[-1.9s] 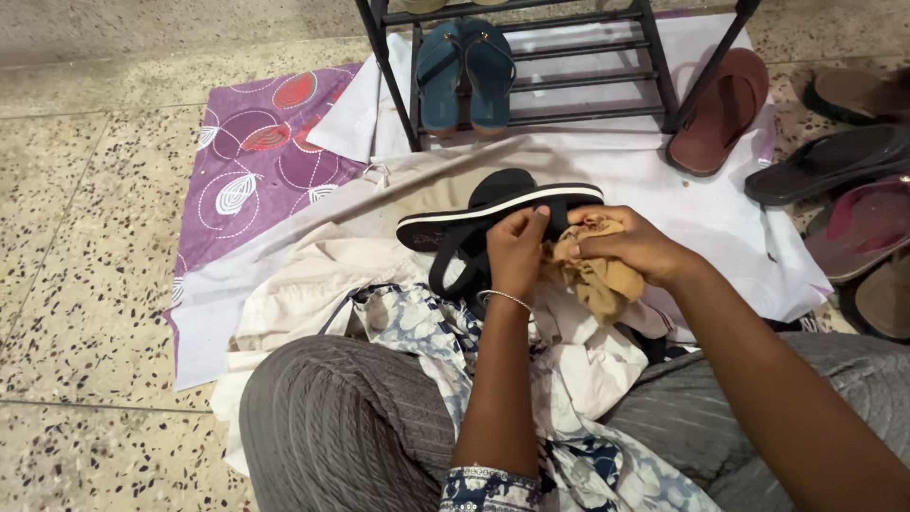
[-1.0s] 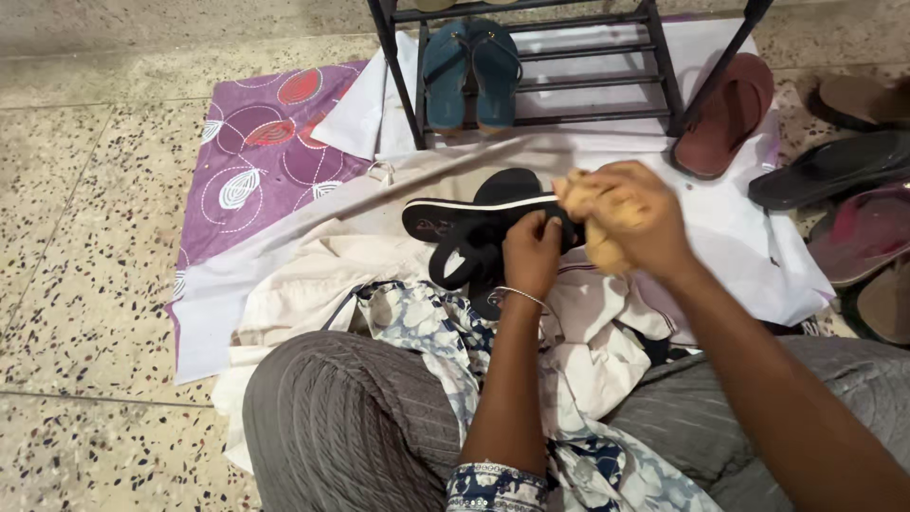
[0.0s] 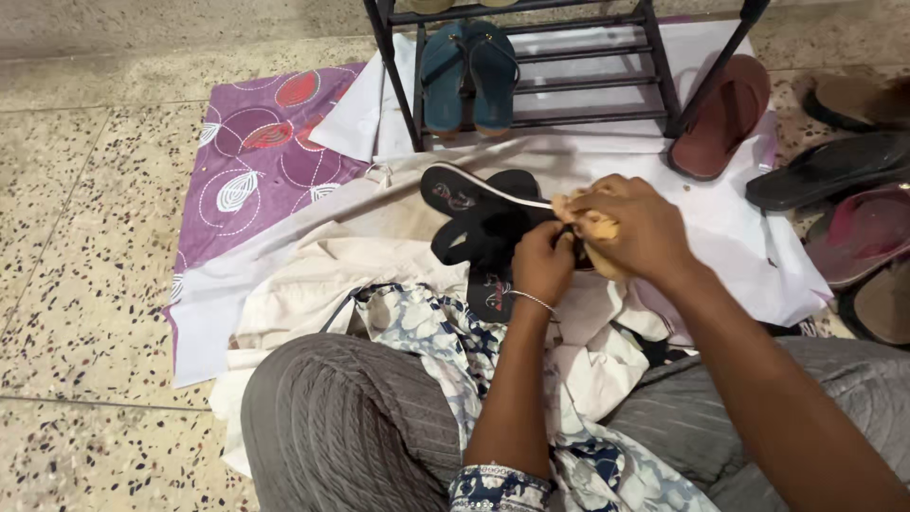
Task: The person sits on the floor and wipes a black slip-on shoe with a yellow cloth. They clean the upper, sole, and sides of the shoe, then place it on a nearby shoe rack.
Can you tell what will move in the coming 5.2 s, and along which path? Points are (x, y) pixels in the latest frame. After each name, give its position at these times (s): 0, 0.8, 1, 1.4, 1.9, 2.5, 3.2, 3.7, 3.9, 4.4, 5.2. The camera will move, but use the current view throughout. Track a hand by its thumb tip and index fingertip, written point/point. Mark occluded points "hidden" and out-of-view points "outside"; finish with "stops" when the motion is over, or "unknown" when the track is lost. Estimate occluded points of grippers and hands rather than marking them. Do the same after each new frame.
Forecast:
yellow cloth: (597, 232) (616, 194) (564, 213) (575, 208) (598, 209) (592, 207) (571, 217) (596, 209) (562, 231) (567, 232) (589, 214)
left hand: (568, 234)/(565, 226) (514, 191)/(544, 157) (521, 194)/(548, 165) (523, 201)/(554, 179) (519, 203)/(552, 175) (512, 195)/(556, 165) (510, 198)/(550, 169) (505, 196)/(547, 166) (499, 195)/(555, 168) (500, 195)/(544, 168) (493, 199)/(534, 167)
right hand: (577, 230)/(574, 206) (600, 189)/(606, 165) (562, 230)/(553, 205) (558, 229)/(562, 201) (580, 207)/(577, 186) (583, 218)/(578, 194) (562, 235)/(560, 220) (581, 228)/(575, 200) (556, 251)/(544, 228) (552, 254)/(546, 230) (580, 222)/(572, 203)

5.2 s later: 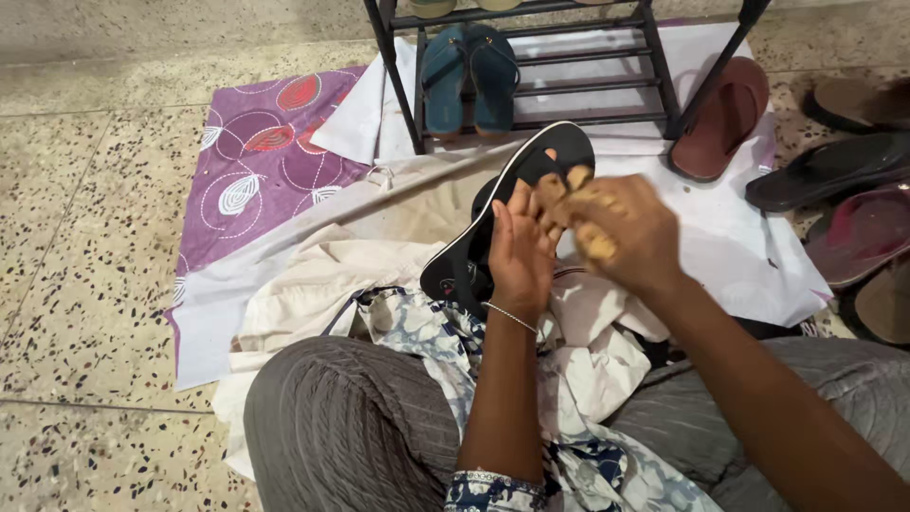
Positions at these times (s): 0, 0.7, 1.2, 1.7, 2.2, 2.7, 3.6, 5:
black sandal with white sole stripe: (500, 208) (535, 191) (538, 190) (533, 186) (534, 202) (579, 219) (535, 206) (503, 217)
yellow cloth: (586, 216) (607, 220) (594, 225) (584, 230) (573, 239) (621, 196) (566, 240) (568, 280)
left hand: (491, 202)/(531, 169) (428, 207)/(502, 145) (555, 197)/(529, 163) (556, 194)/(519, 135) (524, 184)/(567, 182) (576, 207)/(595, 186) (485, 202)/(563, 198) (456, 222)/(504, 234)
right hand: (577, 225)/(570, 206) (583, 212)/(591, 187) (569, 220)/(582, 187) (560, 239)/(569, 199) (551, 237)/(559, 212) (606, 180)/(605, 153) (551, 246)/(549, 228) (552, 293)/(537, 259)

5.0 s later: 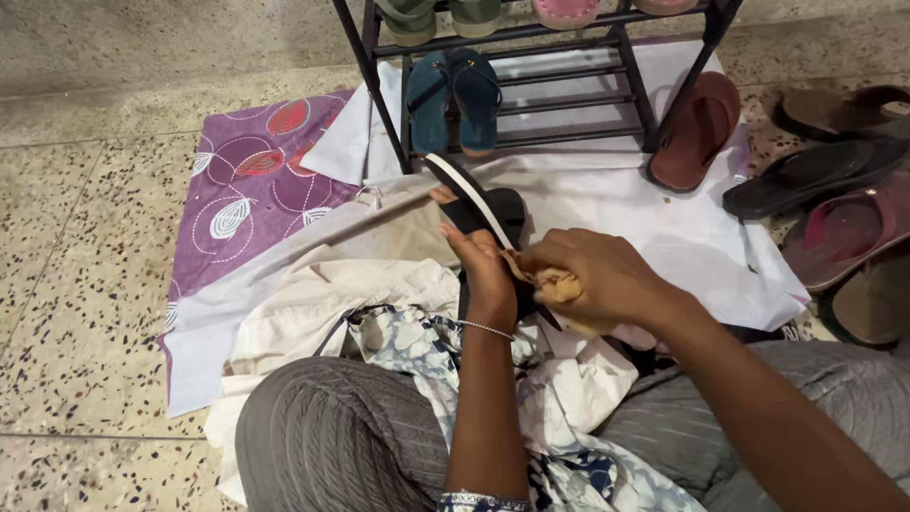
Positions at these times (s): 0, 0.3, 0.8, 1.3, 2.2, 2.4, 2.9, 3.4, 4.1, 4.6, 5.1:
black sandal with white sole stripe: (492, 228) (487, 234) (546, 263) (545, 249) (538, 224) (541, 235) (542, 257) (538, 258) (543, 260) stops
yellow cloth: (556, 287) (534, 270) (574, 239) (583, 223) (595, 219) (600, 232) (585, 259) (584, 272) (588, 263) (584, 261) (618, 288)
left hand: (446, 234)/(493, 244) (435, 242)/(470, 227) (528, 224)/(527, 239) (534, 226)/(525, 273) (568, 230)/(555, 246) (563, 246)/(545, 233) (547, 235)/(537, 230) (528, 225)/(509, 225) (553, 237)/(546, 238) (547, 246)/(549, 243) (527, 243)/(520, 229)
right hand: (540, 301)/(525, 267) (550, 292)/(501, 259) (564, 247)/(557, 225) (567, 236)/(567, 211) (573, 226)/(590, 197) (575, 227)/(586, 208) (569, 265)/(563, 237) (578, 285)/(559, 260) (570, 267)/(568, 248) (580, 259)/(556, 218) (601, 293)/(586, 276)

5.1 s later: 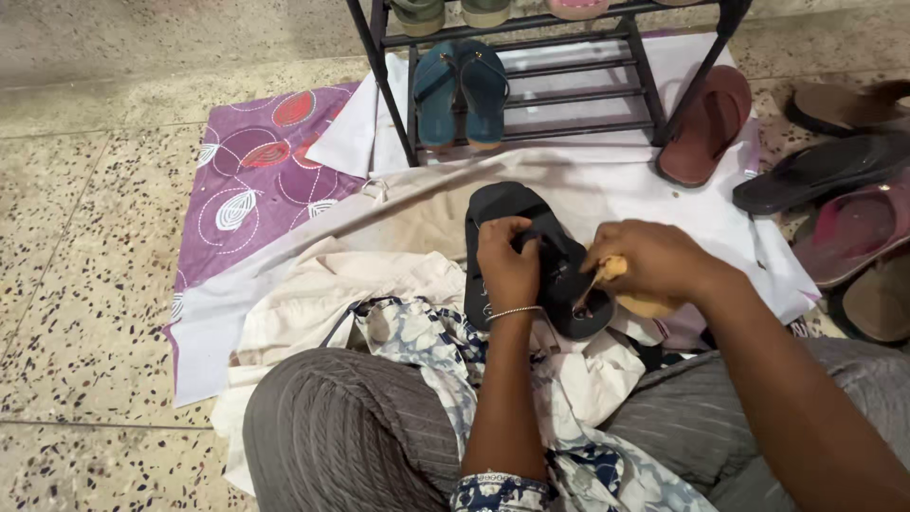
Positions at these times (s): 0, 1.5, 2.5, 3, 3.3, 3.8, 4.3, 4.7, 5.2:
yellow cloth: (623, 284) (632, 326) (610, 286) (614, 285) (612, 283) (613, 278) (622, 284) (621, 283) (572, 240)
left hand: (532, 239)/(524, 225) (554, 258)/(518, 256) (542, 273)/(524, 241) (540, 272)/(520, 244) (541, 274)/(516, 266) (528, 265)/(519, 253) (526, 260)/(520, 250) (534, 261)/(523, 251) (540, 254)/(532, 240)
right hand: (605, 290)/(590, 272) (614, 331)/(588, 307) (583, 269)/(586, 255) (585, 272)/(588, 263) (587, 272)/(585, 263) (584, 261)/(592, 253) (586, 272)/(593, 259) (588, 272)/(596, 263) (568, 235)/(566, 206)

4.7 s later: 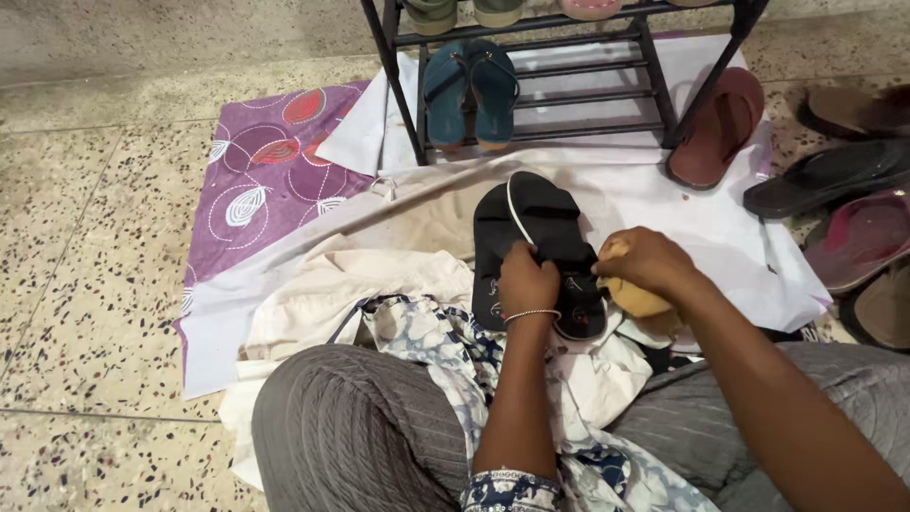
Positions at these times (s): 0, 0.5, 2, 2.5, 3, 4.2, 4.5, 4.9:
black sandal with white sole stripe: (557, 253) (554, 252) (565, 251) (568, 241) (538, 232) (550, 225) (543, 225) (529, 220)
yellow cloth: (630, 286) (582, 241) (605, 276) (623, 257) (644, 210) (622, 249) (620, 250) (646, 237)
left hand: (543, 262)/(531, 251) (549, 255)/(541, 240) (555, 247)/(542, 240) (570, 225)/(571, 221) (564, 244)/(520, 214) (550, 240)/(557, 226) (541, 246)/(546, 218) (534, 244)/(530, 206)
right hand: (597, 273)/(605, 265) (578, 236)/(576, 207) (580, 262)/(577, 233) (597, 245)/(583, 217) (666, 180)/(664, 162) (593, 253)/(586, 226) (594, 254)/(587, 229) (620, 231)/(615, 209)

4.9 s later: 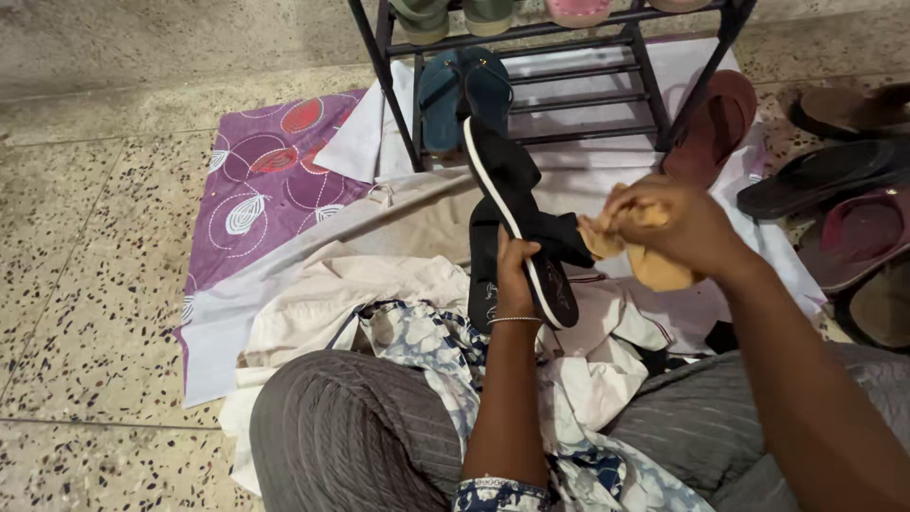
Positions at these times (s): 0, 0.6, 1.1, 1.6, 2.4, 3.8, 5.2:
black sandal with white sole stripe: (526, 223) (541, 223) (518, 221) (520, 221) (514, 229) (540, 248) (537, 251)
yellow cloth: (641, 239) (591, 243) (608, 253) (634, 208) (607, 247) (599, 287) (590, 302)
left hand: (531, 247)/(527, 210) (536, 223)/(544, 196) (498, 216)/(522, 209) (526, 223)/(513, 200) (499, 226)/(528, 219) (552, 242)/(514, 220) unknown
right hand: (615, 233)/(610, 212) (571, 253)/(564, 225) (589, 267)/(582, 243) (624, 198)/(630, 178) (590, 263)/(577, 228) (569, 272)/(571, 237) (562, 295)/(558, 261)

